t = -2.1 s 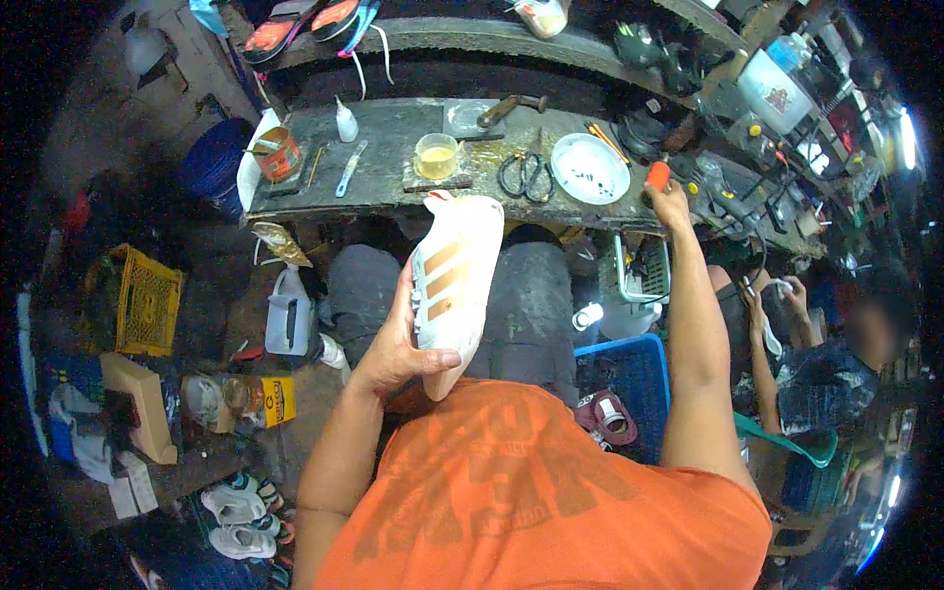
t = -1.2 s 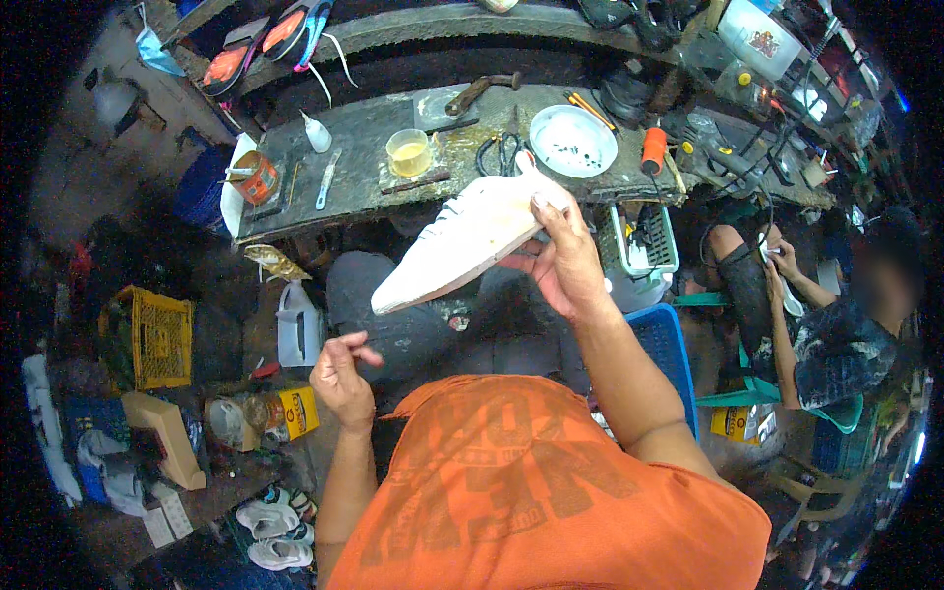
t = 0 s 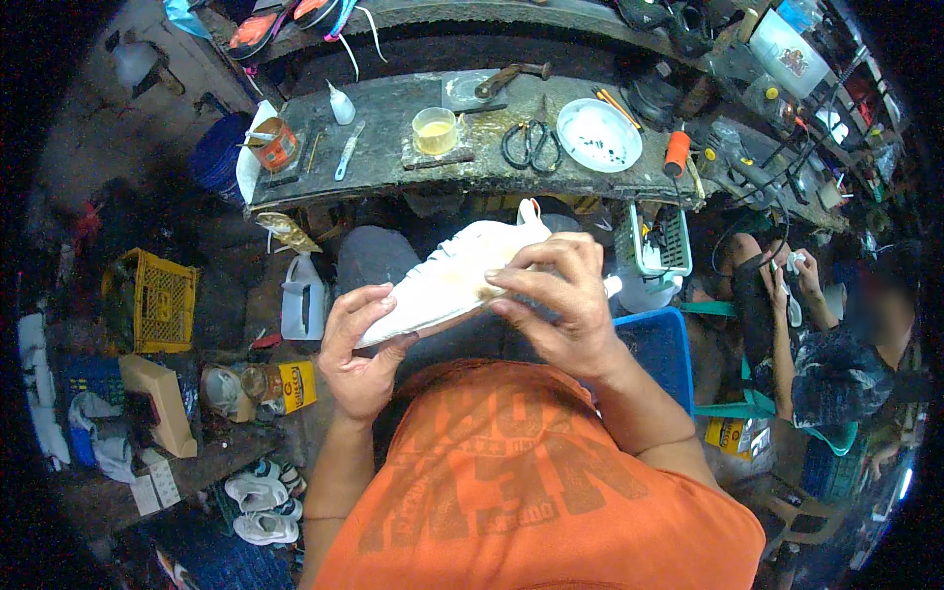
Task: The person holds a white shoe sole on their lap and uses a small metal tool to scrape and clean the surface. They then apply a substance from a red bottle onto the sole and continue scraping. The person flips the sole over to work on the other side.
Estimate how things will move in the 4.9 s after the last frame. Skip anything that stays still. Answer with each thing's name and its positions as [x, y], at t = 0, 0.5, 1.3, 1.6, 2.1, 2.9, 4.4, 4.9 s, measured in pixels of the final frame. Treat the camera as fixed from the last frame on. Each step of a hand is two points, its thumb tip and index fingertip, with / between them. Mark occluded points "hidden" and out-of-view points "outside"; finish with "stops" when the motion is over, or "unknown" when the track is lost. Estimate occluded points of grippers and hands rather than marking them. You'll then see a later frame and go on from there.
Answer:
white sneaker with tan stripes: [460, 276] [422, 257] outside outside outside hidden hidden hidden
sneaker with white, black and orange sole: [319, 10] [319, 10] [319, 10] [323, 1] [334, 98] [472, 275] [488, 295] [490, 295]
orange-handled metal scraping tool: [676, 156] [676, 156] [676, 156] [676, 156] [676, 156] [680, 164] [553, 323] [555, 318]
left hand: [418, 336]/[391, 303] [373, 328]/[341, 300] [349, 309]/[336, 288] [327, 289]/[332, 281] [274, 207]/[323, 170] [453, 196]/[500, 214] [484, 226]/[530, 246] [484, 224]/[528, 244]
right hand: [499, 305]/[496, 280] [523, 331]/[517, 256] outside [323, 39]/outside [373, 186]/[387, 105] [669, 145]/[672, 150] [544, 330]/[556, 322] [544, 327]/[555, 320]

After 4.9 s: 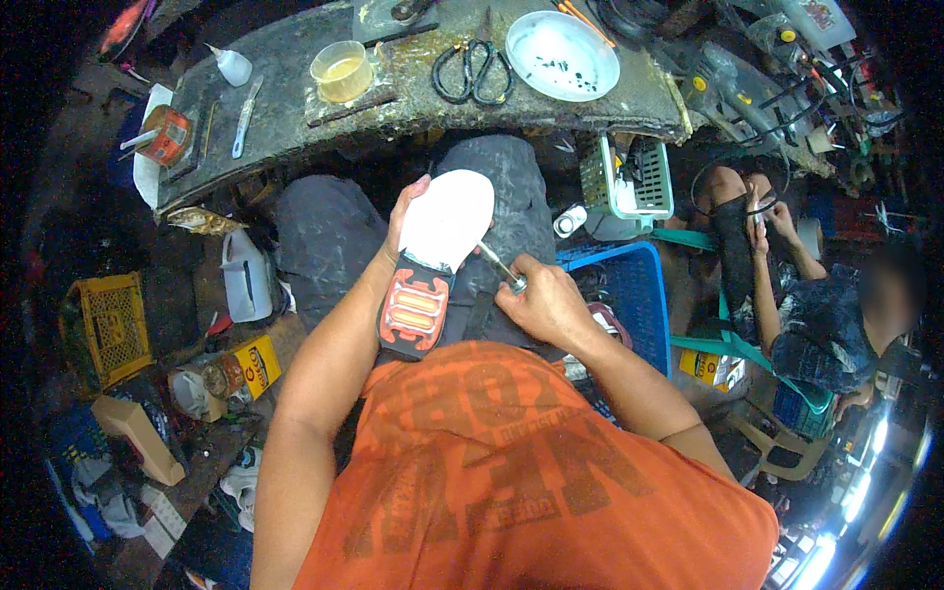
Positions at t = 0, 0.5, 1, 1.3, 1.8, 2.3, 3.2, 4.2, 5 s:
sneaker with white, black and orange sole: [434, 261] [433, 261] [434, 261] [434, 262] [435, 263] [440, 261] [431, 227] [429, 245] [435, 293]
orange-handled metal scraping tool: [515, 280] [512, 281] [506, 290] [503, 294] [497, 304] [503, 292] [514, 273] [505, 264] [464, 269]
left hand: [420, 172]/[477, 188] [419, 173]/[477, 188] [420, 175]/[479, 194] [421, 173]/[479, 189] [423, 171]/[478, 189] [430, 171]/[476, 187] [357, 159]/[427, 150] [419, 157]/[456, 176] [462, 198]/[489, 217]
right hand: [503, 290]/[515, 278] [501, 290]/[515, 279] [499, 295]/[513, 283] [497, 299]/[509, 286] [494, 306]/[505, 290] [497, 297]/[511, 283] [494, 281]/[512, 271] [496, 275]/[508, 260] [484, 268]/[486, 252]

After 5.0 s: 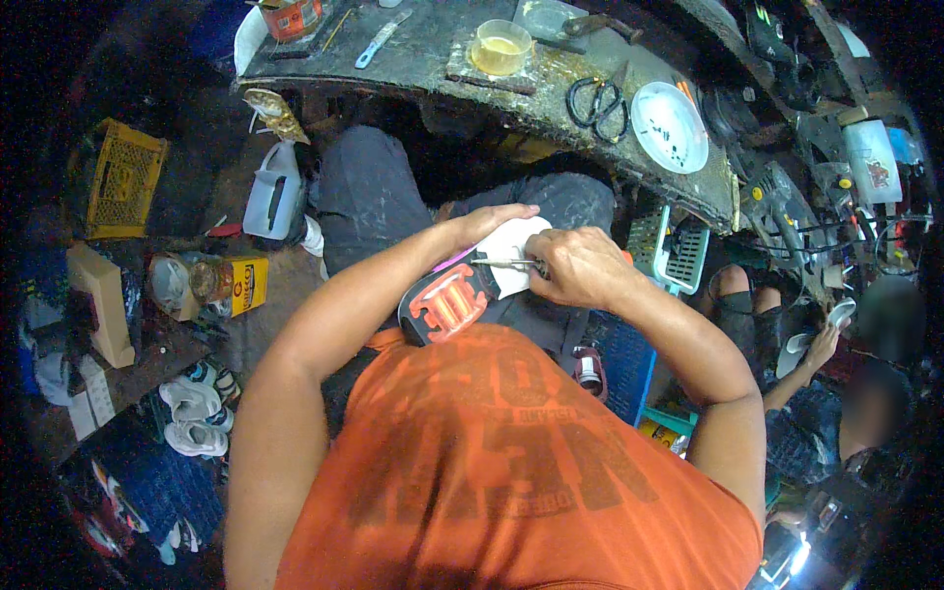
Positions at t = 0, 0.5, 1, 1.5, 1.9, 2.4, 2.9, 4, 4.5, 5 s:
sneaker with white, black and orange sole: [475, 280] [477, 278] [475, 278] [482, 258] [478, 213] [426, 228] stops
orange-handled metal scraping tool: [538, 265] [550, 279] [552, 254] [560, 285] [571, 299] [499, 285] [489, 298] [499, 274] stops
left hand: [534, 207]/[547, 233] [537, 207]/[547, 236] [541, 206]/[546, 234] [524, 180]/[539, 211] [428, 140]/[475, 138] [351, 202]/[396, 170] [350, 201]/[392, 170] [357, 206]/[394, 169] stops
right hand: [539, 274]/[544, 261] [556, 292]/[562, 277] [554, 264]/[559, 250] [544, 298]/[555, 287] [537, 299]/[543, 302] [472, 286]/[499, 281] [465, 301]/[496, 277] [465, 278]/[502, 262] [470, 275]/[505, 264] [467, 284]/[498, 261]

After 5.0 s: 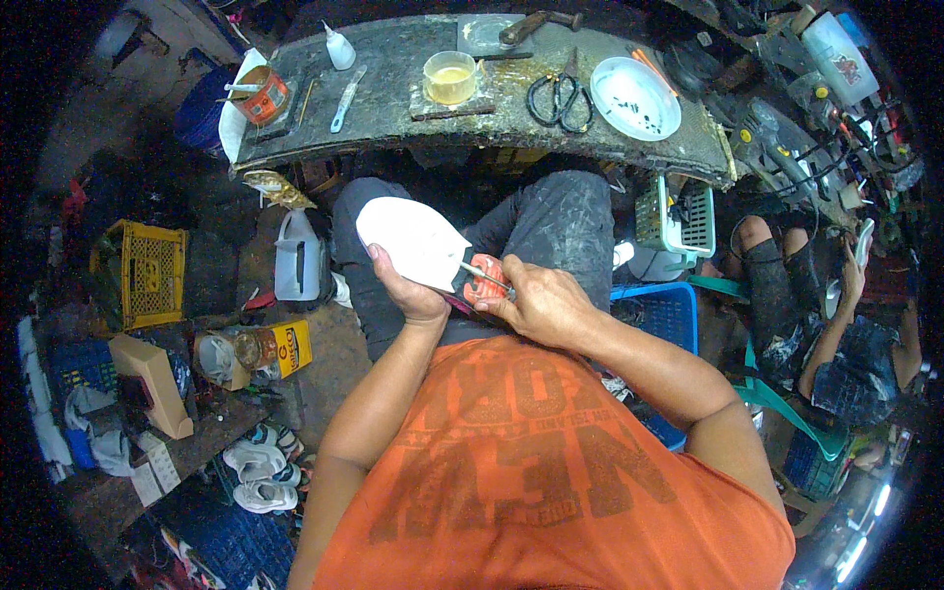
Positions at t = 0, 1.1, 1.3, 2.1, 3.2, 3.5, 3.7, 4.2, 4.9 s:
right hand: [481, 301]/[508, 274] [477, 309]/[485, 257] [476, 307]/[483, 256] [477, 309]/[485, 256] [469, 293]/[492, 262] [467, 293]/[496, 267] [468, 295]/[491, 262] [470, 294]/[497, 262] [469, 313]/[480, 259]

